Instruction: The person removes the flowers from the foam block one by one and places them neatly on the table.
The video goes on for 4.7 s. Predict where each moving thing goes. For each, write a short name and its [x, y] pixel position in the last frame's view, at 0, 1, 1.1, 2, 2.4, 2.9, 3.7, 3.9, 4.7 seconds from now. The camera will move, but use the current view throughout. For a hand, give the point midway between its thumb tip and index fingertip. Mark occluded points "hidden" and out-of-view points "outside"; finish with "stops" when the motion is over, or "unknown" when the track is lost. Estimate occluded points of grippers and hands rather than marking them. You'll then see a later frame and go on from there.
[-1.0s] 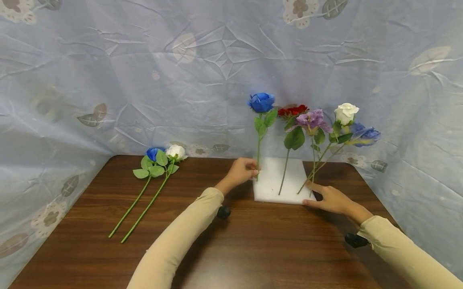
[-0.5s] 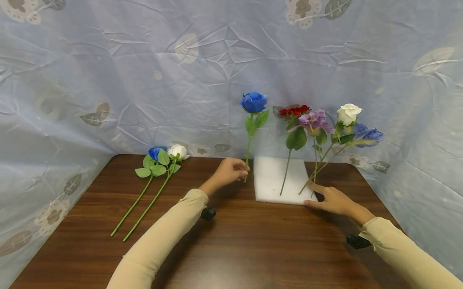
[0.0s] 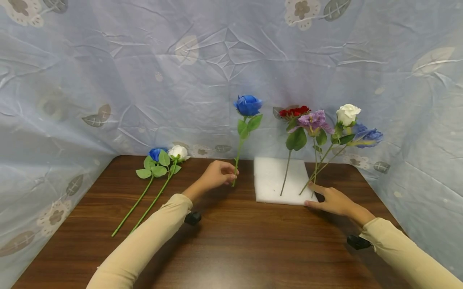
blue rose: [242, 140] [206, 150] [203, 151] [186, 162] [180, 166] [178, 172] [176, 179] stops
left hand: [236, 176] [200, 185] [197, 186] [176, 195] [169, 198] [166, 202] [164, 207] stops

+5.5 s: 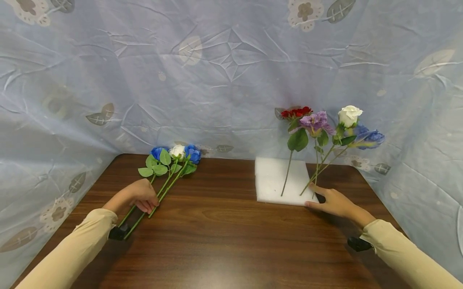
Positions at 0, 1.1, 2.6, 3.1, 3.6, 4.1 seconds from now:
left hand: [157, 205] [159, 205] [199, 176] [243, 173] [268, 177] [281, 186]

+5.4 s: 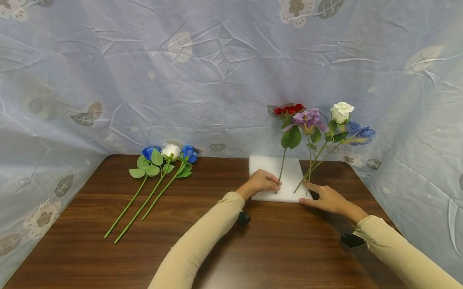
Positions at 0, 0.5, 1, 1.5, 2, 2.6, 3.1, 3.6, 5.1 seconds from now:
red flower with broad leaves: [286, 146] [286, 146] [285, 146] [284, 143] [283, 143] [283, 142] [280, 139] [277, 141] [230, 143]
left hand: [279, 186] [279, 186] [279, 186] [278, 183] [279, 183] [279, 183] [277, 181] [269, 182] [215, 182]

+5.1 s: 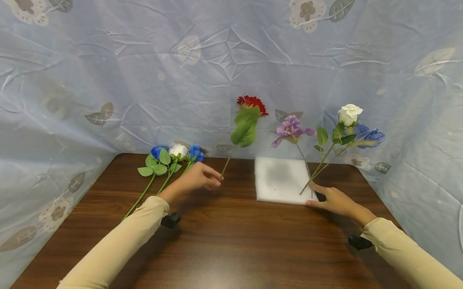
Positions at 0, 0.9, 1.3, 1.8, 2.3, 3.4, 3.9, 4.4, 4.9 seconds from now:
red flower with broad leaves: [237, 144] [209, 157] [202, 166] [195, 175] [194, 180] stops
left hand: [221, 182] [191, 195] [183, 202] [179, 206] [179, 207] [176, 204] stops

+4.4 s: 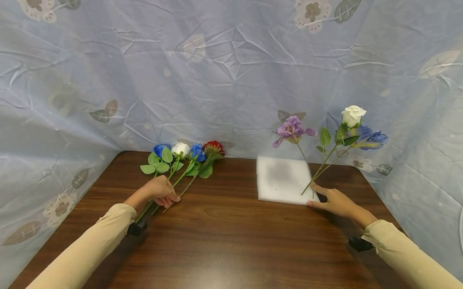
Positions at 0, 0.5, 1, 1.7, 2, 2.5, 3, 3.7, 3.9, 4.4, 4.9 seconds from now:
left hand: [178, 200] [178, 200] [179, 199] [180, 195] [181, 191] [210, 179] [258, 178] [301, 179] [305, 181] [309, 179] [310, 177]

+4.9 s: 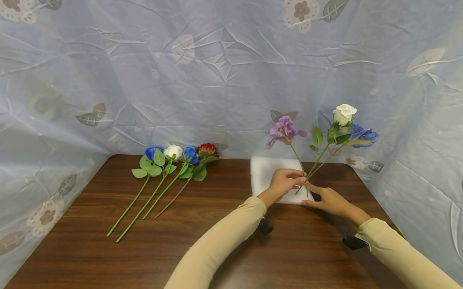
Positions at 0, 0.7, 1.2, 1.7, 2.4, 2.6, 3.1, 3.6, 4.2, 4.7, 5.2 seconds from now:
purple iris: [294, 151] [293, 151] [294, 151] [294, 151] [293, 150] [289, 149] [283, 151] [281, 149] [279, 147] [271, 145] [256, 143]
left hand: [304, 176] [304, 176] [305, 176] [305, 176] [304, 173] [302, 172] [298, 172] [294, 170] [284, 167] [272, 165] [258, 164]

